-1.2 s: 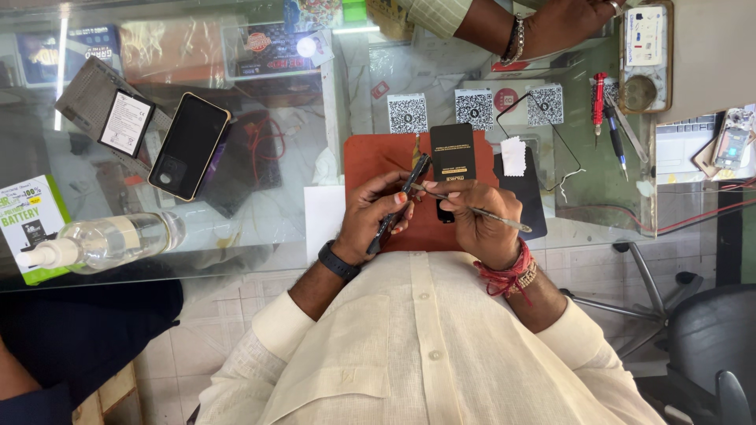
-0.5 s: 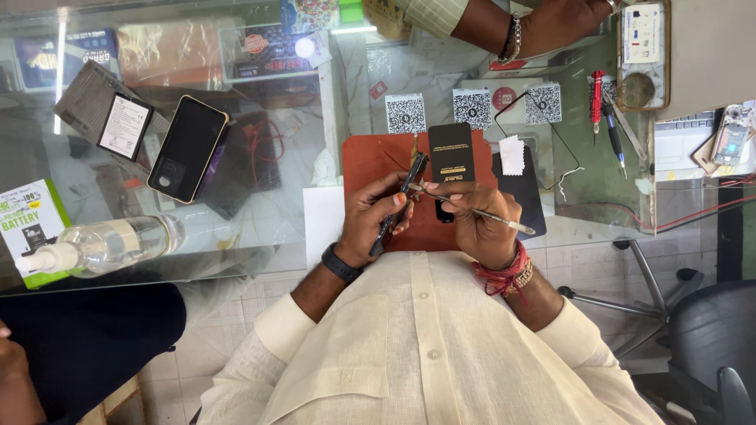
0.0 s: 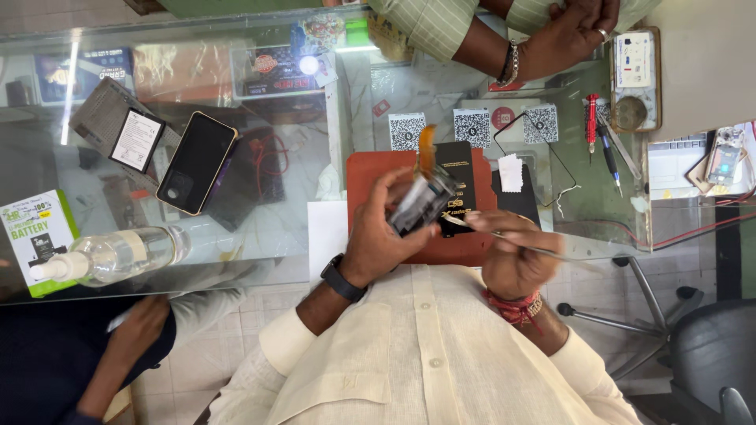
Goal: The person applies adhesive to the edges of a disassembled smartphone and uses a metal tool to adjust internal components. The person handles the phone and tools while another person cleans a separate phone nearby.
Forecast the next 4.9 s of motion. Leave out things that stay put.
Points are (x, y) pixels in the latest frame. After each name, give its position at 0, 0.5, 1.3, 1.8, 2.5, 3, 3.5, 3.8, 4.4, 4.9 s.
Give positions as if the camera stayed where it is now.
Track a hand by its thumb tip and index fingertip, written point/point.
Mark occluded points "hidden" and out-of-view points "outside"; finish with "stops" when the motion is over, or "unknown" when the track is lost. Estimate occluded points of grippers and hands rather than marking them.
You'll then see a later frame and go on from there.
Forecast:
disassembled smartphone: (419, 204) (419, 212) (398, 216) (378, 205) (377, 198) (388, 178) (379, 181) (377, 180) (374, 194) (369, 193)
thin metal pry tool: (517, 243) (546, 189) (457, 178) (414, 193) (358, 214) (366, 189) (356, 193) (355, 193) (362, 212) (360, 213)
left hand: (431, 224)/(404, 169) (423, 232)/(422, 187) (385, 228)/(415, 193) (352, 203)/(373, 207) (377, 207)/(335, 155) (388, 176)/(358, 136) (378, 174)/(352, 141) (377, 174)/(353, 141) (365, 194)/(343, 149) (360, 198)/(335, 155)
right hand: (506, 234)/(517, 231) (529, 194)/(525, 192) (456, 198)/(455, 185) (398, 249)/(410, 216) (423, 235)/(417, 215) (428, 212)/(419, 201) (418, 208)/(408, 204) (417, 206)/(407, 203) (406, 235)/(412, 212) (405, 230)/(407, 211)

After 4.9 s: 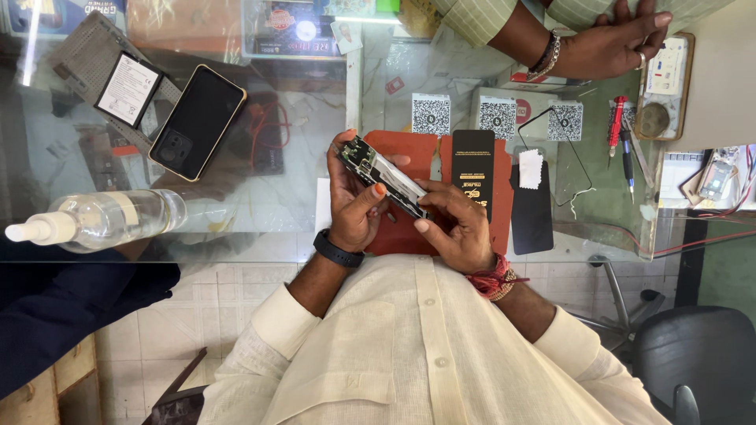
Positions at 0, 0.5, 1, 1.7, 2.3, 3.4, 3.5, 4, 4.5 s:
thin metal pry tool: (376, 198) (372, 183) (373, 184) (360, 163) (341, 174) (367, 226) (367, 228) (369, 234) (373, 233)
left hand: (379, 183)/(354, 132) (405, 177)/(369, 123) (409, 184)/(369, 125) (384, 174)/(356, 119) (373, 167)/(335, 130) (391, 223)/(393, 205) (393, 223)/(392, 205) (397, 224)/(395, 208) (402, 215)/(394, 209)
right hand: (418, 221)/(423, 201) (439, 201)/(428, 194) (440, 199)/(429, 194) (436, 195)/(431, 192) (424, 197)/(425, 194) (431, 186)/(429, 189) (429, 186)/(429, 189) (426, 193)/(428, 191) (424, 193)/(428, 191)

